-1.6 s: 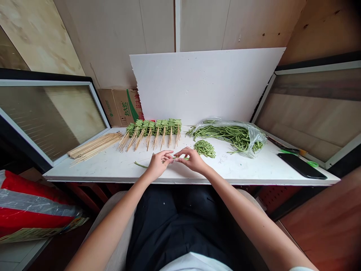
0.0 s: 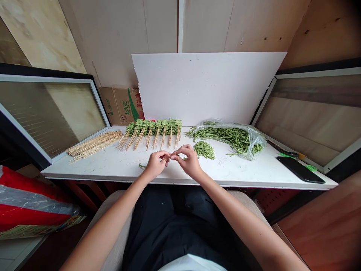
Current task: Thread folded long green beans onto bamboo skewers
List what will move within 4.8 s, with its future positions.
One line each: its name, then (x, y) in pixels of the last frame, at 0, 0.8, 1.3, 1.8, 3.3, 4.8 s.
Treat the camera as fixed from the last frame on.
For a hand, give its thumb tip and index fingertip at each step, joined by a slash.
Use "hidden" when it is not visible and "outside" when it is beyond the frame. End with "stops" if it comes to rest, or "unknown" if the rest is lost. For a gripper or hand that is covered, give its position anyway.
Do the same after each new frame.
long green bean: (153, 165) (151, 166) (150, 166) (163, 160) (166, 161) (167, 159)
left hand: (171, 154)/(171, 160) (173, 156)/(176, 160) (173, 158)/(174, 153) (170, 158)/(171, 157) (174, 157)/(175, 160) (172, 159)/(174, 164)
right hand: (172, 154)/(172, 156) (185, 150)/(185, 152) (181, 153)/(180, 155) (177, 156)/(176, 156) (189, 152)/(186, 156) (175, 156)/(175, 160)

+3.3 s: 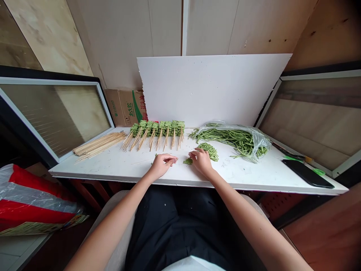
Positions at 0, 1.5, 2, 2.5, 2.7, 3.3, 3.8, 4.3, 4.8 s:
long green bean: (169, 162) (171, 161) (171, 162) (173, 166) (176, 172) (174, 170) (172, 158) (171, 161) (173, 159)
left hand: (178, 159)/(178, 161) (176, 160)/(177, 165) (178, 159)/(177, 164) (181, 161)/(179, 167) (185, 161)/(180, 168) (184, 156)/(185, 160) (174, 155)/(179, 151) (177, 160)/(179, 154) (179, 160)/(180, 160)
right hand: (192, 154)/(189, 157) (178, 158)/(178, 161) (181, 159)/(177, 160) (186, 158)/(180, 162) (188, 158)/(181, 161) (191, 149)/(191, 151) (191, 150)/(193, 157) (180, 154)/(181, 156) (180, 157)/(178, 158)

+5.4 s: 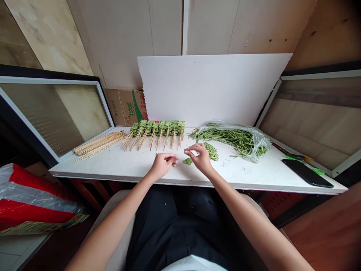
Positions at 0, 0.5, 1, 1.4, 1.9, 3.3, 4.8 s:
right hand: (185, 151)/(185, 151) (196, 154)/(192, 155) (178, 158)/(177, 159) (179, 158)/(179, 156) (180, 157)/(178, 160) (189, 154)/(192, 157) (181, 155)/(181, 158)

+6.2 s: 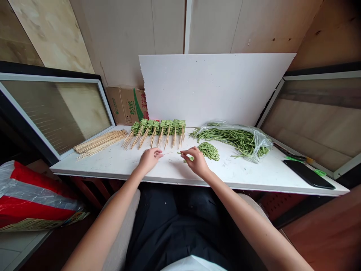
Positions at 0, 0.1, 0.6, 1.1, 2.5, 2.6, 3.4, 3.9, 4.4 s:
bamboo skewer with bean pieces: (166, 154) (166, 154) (161, 151) (169, 149) (170, 149) (170, 149) (172, 150) (176, 152) (176, 150)
short green bean piece: (179, 153) (181, 151) (185, 148) (192, 144) (192, 144) (192, 144) (193, 145) (188, 147) (184, 147)
left hand: (165, 155)/(163, 154) (155, 157)/(154, 155) (147, 156)/(151, 155) (157, 153)/(162, 152) (159, 153)/(164, 153) (159, 153)/(164, 153) (159, 155)/(166, 154) (164, 154)/(168, 155) (164, 152)/(168, 153)
right hand: (181, 155)/(179, 154) (183, 152)/(181, 152) (186, 150)/(185, 150) (194, 145)/(191, 145) (195, 145)/(192, 145) (194, 144)/(192, 146) (194, 145)/(193, 146) (189, 147)/(187, 147) (186, 149)/(184, 149)

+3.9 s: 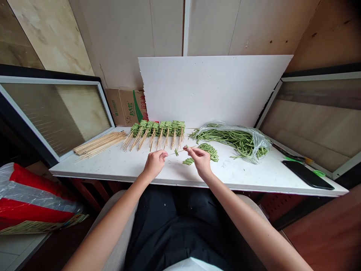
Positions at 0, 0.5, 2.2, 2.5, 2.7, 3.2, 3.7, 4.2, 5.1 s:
short green bean piece: (187, 148) (183, 148) (176, 153) (176, 154) (176, 153) stops
short green bean piece: hidden hidden (193, 159) (193, 159) (193, 159) (194, 147) (194, 147) (192, 148) (190, 147)
right hand: (188, 148)/(186, 148) (185, 150)/(183, 150) (195, 158)/(193, 158) (194, 160)/(193, 160) (193, 158)/(193, 158) (196, 146)/(193, 146) (195, 147)/(192, 146) (194, 148)/(191, 148) (193, 147)/(189, 148)

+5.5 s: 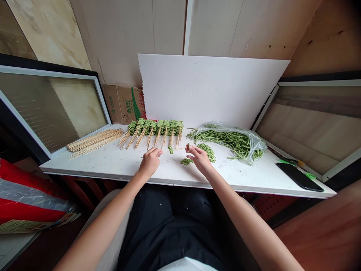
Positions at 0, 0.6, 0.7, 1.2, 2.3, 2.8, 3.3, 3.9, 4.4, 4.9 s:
short green bean piece: (188, 146) (189, 145) (189, 145) (188, 145) (189, 144) (189, 145) (182, 149) (174, 148) stops
right hand: (190, 147)/(187, 147) (190, 146)/(188, 149) (189, 146)/(188, 149) (189, 147)/(187, 149) (191, 145)/(189, 146) (190, 145)/(189, 148) (183, 150)/(180, 154) (189, 154)/(186, 153) (189, 161)/(190, 162) unknown

